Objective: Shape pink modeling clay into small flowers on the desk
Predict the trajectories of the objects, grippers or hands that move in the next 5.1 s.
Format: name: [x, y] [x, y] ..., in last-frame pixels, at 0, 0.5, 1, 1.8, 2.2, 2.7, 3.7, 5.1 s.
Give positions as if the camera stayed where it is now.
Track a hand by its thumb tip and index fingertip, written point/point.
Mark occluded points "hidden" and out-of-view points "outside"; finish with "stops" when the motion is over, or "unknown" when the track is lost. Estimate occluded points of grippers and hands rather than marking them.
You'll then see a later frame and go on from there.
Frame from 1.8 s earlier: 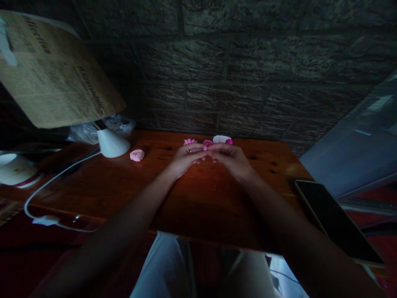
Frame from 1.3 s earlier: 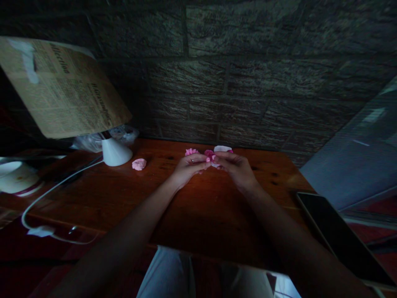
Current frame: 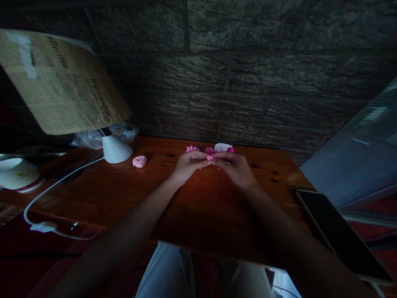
left hand: [213, 164]/[210, 160] [212, 163]/[210, 160] [212, 162]/[210, 157] [210, 161]/[211, 157] [211, 161]/[211, 158] [208, 158]/[207, 155] [207, 156]/[206, 153] [210, 160]/[210, 156]

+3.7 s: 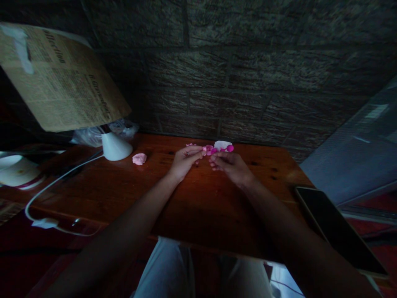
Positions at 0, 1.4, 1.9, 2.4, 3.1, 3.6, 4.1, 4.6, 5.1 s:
left hand: [207, 153]/[206, 150] [210, 156]/[209, 153] [210, 158]/[211, 154] stops
right hand: [208, 159]/[208, 161] [209, 158]/[214, 154] stops

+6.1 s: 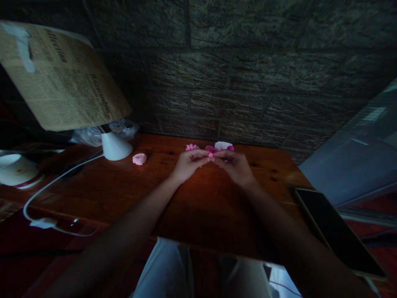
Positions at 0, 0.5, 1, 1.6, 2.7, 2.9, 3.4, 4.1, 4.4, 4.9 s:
left hand: [212, 159]/[212, 156] [212, 160]/[212, 155] [211, 158]/[212, 154] [211, 157]/[212, 155] [211, 159]/[211, 154] [211, 159]/[211, 155] [210, 158]/[211, 155] [211, 157]/[212, 155] [213, 163]/[213, 158] [220, 182]/[205, 186]
right hand: [209, 158]/[209, 158] [210, 157]/[210, 158] [211, 156]/[209, 158] [210, 156]/[209, 158] [211, 155]/[209, 158] [211, 156]/[209, 157] [211, 157]/[207, 156] [210, 157]/[208, 156] [210, 160]/[209, 155] [208, 150]/[207, 150]

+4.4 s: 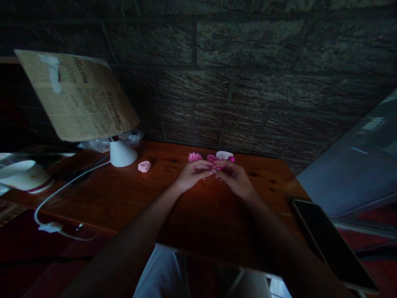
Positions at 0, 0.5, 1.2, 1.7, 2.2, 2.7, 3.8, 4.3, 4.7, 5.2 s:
small pink clay petal: [214, 167] [213, 162] [198, 157] hidden hidden hidden hidden hidden hidden hidden
pale pink clay lump: [145, 166] [145, 166] [145, 166] [145, 166] [164, 169] [184, 172] [214, 187] stops
left hand: [215, 173]/[214, 168] [221, 192]/[206, 195] [222, 193]/[209, 197] [221, 190]/[206, 194] [166, 159]/[158, 151] [188, 176]/[188, 166] [192, 155]/[194, 153] [193, 158]/[194, 155] stops
right hand: [212, 171]/[211, 166] [210, 161]/[209, 159] [199, 160]/[195, 163] [210, 151]/[210, 150] [231, 166]/[233, 180] [215, 174]/[215, 179] [203, 155]/[195, 157] [199, 156]/[193, 159] stops

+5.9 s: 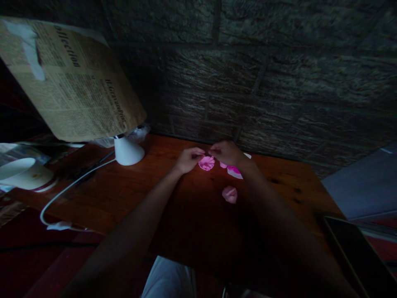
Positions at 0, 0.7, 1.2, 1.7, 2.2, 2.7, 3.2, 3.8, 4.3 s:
pale pink clay lump: [230, 195] [230, 195] [230, 195] [230, 195] [230, 195] [226, 193] [226, 193] [226, 191] [231, 181]
pink many-petaled clay flower: [207, 163] [207, 162] [209, 163] [209, 162] [210, 162] [210, 162] [210, 160] [209, 159] [214, 169]
left hand: [203, 157]/[205, 154] [203, 157]/[205, 156] [205, 155]/[206, 157] [206, 157]/[207, 157] [208, 152]/[206, 158] [214, 172]/[210, 151] [210, 167]/[210, 151] [209, 166]/[209, 150] [228, 183]/[229, 169]
right hand: [210, 152]/[208, 156] [216, 153]/[211, 154] [216, 155]/[211, 157] [217, 152]/[213, 155] [232, 179]/[227, 176] [219, 204]/[217, 187] [222, 203]/[220, 191] [223, 199]/[221, 187] [231, 194]/[227, 179]

